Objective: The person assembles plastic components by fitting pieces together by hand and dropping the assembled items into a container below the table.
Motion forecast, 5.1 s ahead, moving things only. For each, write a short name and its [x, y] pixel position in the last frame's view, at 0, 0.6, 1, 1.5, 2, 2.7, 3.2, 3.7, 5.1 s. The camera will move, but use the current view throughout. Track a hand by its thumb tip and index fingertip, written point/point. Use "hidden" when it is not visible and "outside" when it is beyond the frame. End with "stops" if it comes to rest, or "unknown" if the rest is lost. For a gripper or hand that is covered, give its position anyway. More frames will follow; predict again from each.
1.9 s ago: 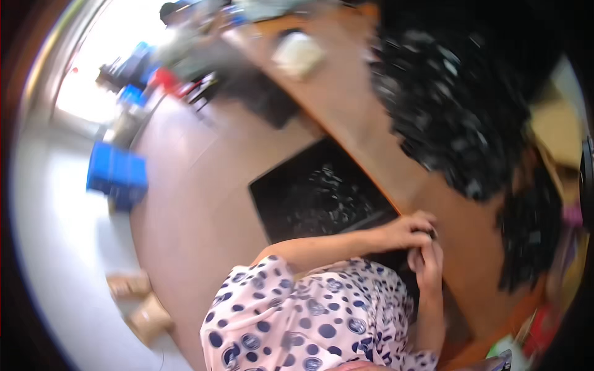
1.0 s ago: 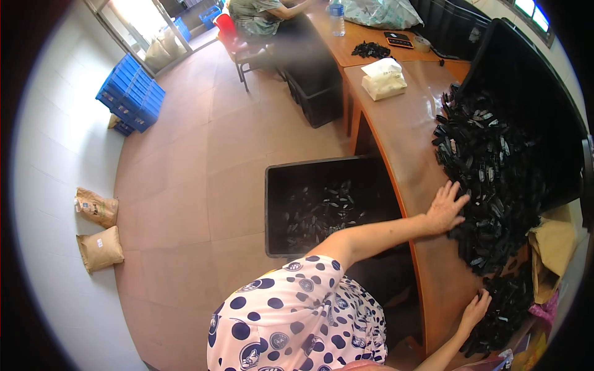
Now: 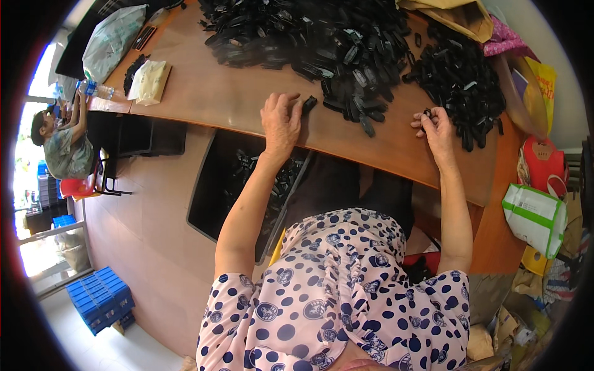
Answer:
black plastic clip body: [308, 105] [319, 114] [362, 147] [375, 155] [373, 168] [384, 170] [391, 165] [391, 169] [374, 175]
black plastic oval frame: [428, 114] [404, 125] [391, 142] [392, 156] [383, 170] [390, 177] [394, 170] [394, 175] [377, 179]
left hand: [298, 102]/[294, 95] [319, 119]/[313, 112] [374, 153]/[375, 143] [377, 163]/[378, 150] [374, 176]/[376, 162] [385, 180]/[387, 170] [396, 170]/[399, 167] [396, 173]/[401, 173] [379, 184]/[380, 173]
right hand: [422, 114]/[423, 114] [404, 131]/[404, 127] [394, 146]/[392, 141] [390, 158]/[389, 152] [387, 169]/[389, 166] [403, 173]/[368, 166] [398, 173]/[376, 177] [395, 180]/[378, 173] [372, 191]/[366, 180]

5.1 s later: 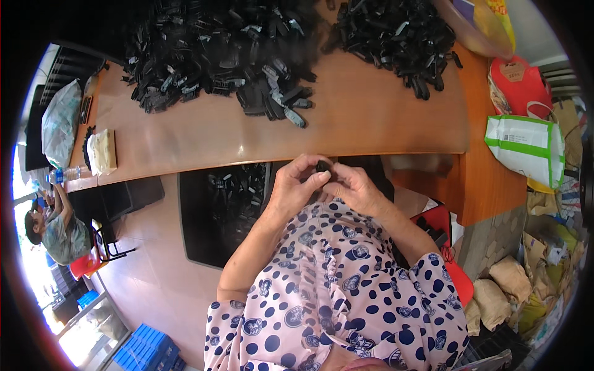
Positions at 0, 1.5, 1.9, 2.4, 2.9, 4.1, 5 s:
black plastic clip body: [294, 117] [294, 117] [301, 119] [291, 127] [309, 139] [292, 168] [279, 192]
black plastic oval frame: hidden hidden [350, 30] [339, 80] [324, 130] [305, 165] [288, 190]
left hand: [328, 175]/[328, 163] [285, 141]/[284, 137] [292, 129]/[296, 118] [298, 132]/[287, 125] [309, 147]/[305, 132] [298, 174]/[292, 162] [285, 209]/[286, 180]
right hand: [324, 184]/[317, 175] [335, 46]/[326, 36] [354, 28]/[346, 20] [347, 78]/[341, 71] [325, 125]/[322, 119] [305, 161]/[307, 161] [292, 202]/[277, 195]

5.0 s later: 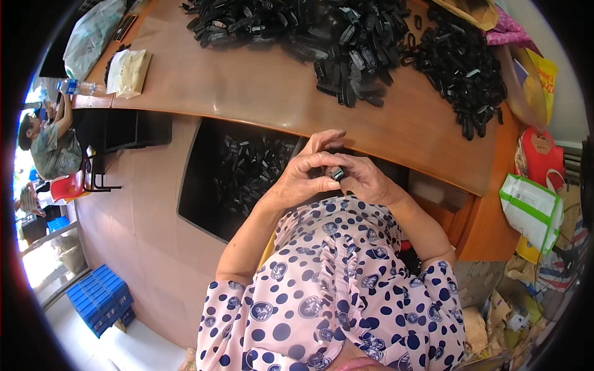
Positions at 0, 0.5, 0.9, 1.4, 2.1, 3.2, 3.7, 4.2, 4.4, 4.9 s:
black plastic clip body: [337, 173] [226, 167] hidden hidden hidden hidden hidden hidden hidden hidden
black plastic oval frame: [341, 174] [228, 171] hidden hidden hidden hidden hidden hidden hidden hidden
black plastic clip body: hidden [335, 85] [335, 85] [323, 86] [368, 110] [375, 144] [381, 147] [404, 139] [402, 138] [410, 145]
black plastic oval frame: hidden hidden hidden [427, 76] [371, 110] [376, 145] [384, 156] [385, 151] stops
left hand: [339, 192]/[348, 165] [242, 163]/[233, 146] [308, 100]/[310, 89] [311, 92]/[311, 82] [355, 118]/[357, 98] [362, 148]/[363, 137] [373, 155]/[373, 143] [381, 141]/[387, 139] [385, 140]/[393, 139] [383, 144]/[389, 146]
right hand: [336, 188]/[322, 176] [394, 118]/[397, 109] [437, 84]/[438, 83] [428, 74]/[425, 75] [381, 110]/[372, 104] [378, 144]/[379, 140] [388, 147]/[382, 149] [396, 151]/[368, 153] [391, 151]/[370, 158] [392, 153]/[373, 149]

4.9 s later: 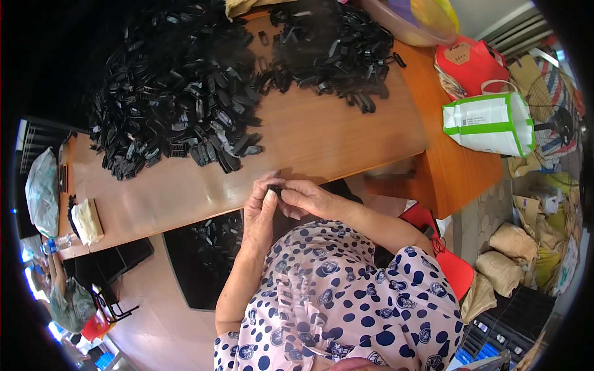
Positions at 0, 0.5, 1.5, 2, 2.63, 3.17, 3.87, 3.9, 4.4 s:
black plastic clip body: hidden hidden [232, 185] [248, 198] [254, 214] [247, 217] [251, 225] [251, 226] hidden
black plastic oval frame: [399, 59] [398, 57] [248, 182] [254, 197] [264, 211] [255, 224] [256, 227] [257, 227] hidden
left hand: [271, 190]/[282, 184] [241, 190]/[241, 189] [236, 192]/[229, 179] [248, 204]/[244, 194] [257, 219]/[249, 210] [246, 224]/[249, 211] [262, 233]/[261, 217] [263, 234]/[262, 218] [186, 242]/[172, 237]
right hand: [284, 192]/[271, 195] [399, 60]/[402, 46] [254, 181]/[249, 175] [257, 194]/[255, 190] [261, 207]/[266, 205] [254, 218]/[238, 226] [259, 230]/[243, 223] [260, 231]/[244, 224] [365, 111]/[369, 100]

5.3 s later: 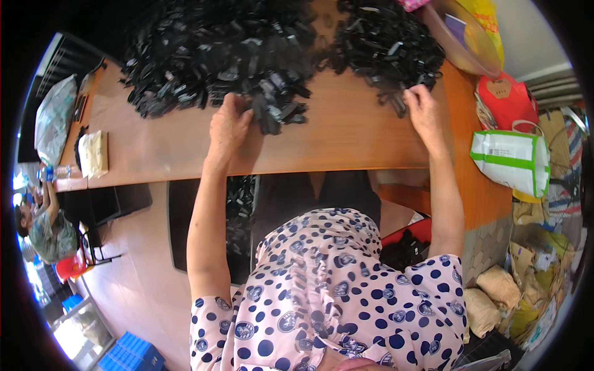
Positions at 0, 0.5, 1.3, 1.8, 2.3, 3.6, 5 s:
black plastic clip body: [246, 107] [258, 143] [280, 168] [301, 166] hidden hidden hidden
black plastic oval frame: [407, 96] [292, 137] [295, 164] [311, 175] hidden hidden hidden
black plastic clip body: hidden hidden hidden hidden hidden [280, 150] [279, 176]
black plastic oval frame: hidden hidden hidden hidden hidden [289, 150] [286, 182]
left hand: [249, 111]/[238, 103] [264, 148]/[263, 136] [283, 172]/[280, 160] [303, 172]/[304, 164] [295, 148]/[302, 149] [281, 158]/[279, 142] [281, 185]/[280, 173]
right hand: [405, 92]/[408, 93] [302, 137]/[296, 129] [297, 163]/[301, 161] [315, 165]/[284, 168] [323, 163]/[315, 158] [293, 151]/[289, 145] [287, 175]/[270, 180]

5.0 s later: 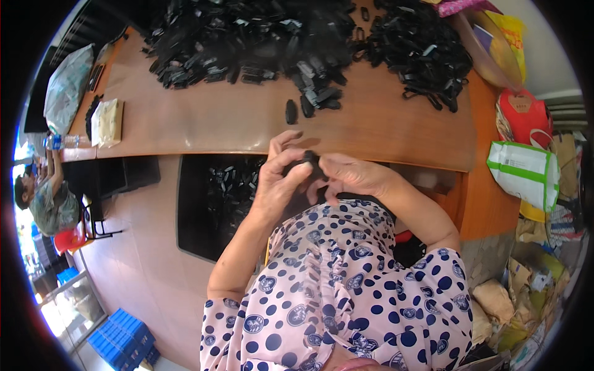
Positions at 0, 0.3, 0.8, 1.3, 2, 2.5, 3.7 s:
black plastic clip body: [309, 159] [288, 170] hidden hidden hidden hidden hidden
black plastic oval frame: [316, 165] [293, 173] hidden hidden hidden hidden hidden
black plastic clip body: [291, 111] [291, 111] [294, 108] [270, 118] [309, 133] [320, 141] [328, 139]
black plastic oval frame: hidden hidden hidden [388, 81] [321, 134] [332, 141] [330, 144]
left hand: [311, 168]/[310, 156] [297, 178]/[303, 170] [289, 131]/[288, 113] [269, 116]/[272, 105] [312, 140]/[313, 128] [317, 148]/[318, 135] [327, 139]/[335, 132]
right hand: [320, 157]/[298, 162] [297, 179]/[286, 188] [400, 94]/[408, 85] [391, 88]/[384, 75] [327, 133]/[324, 129] [336, 138]/[331, 136] [335, 144]/[319, 151]

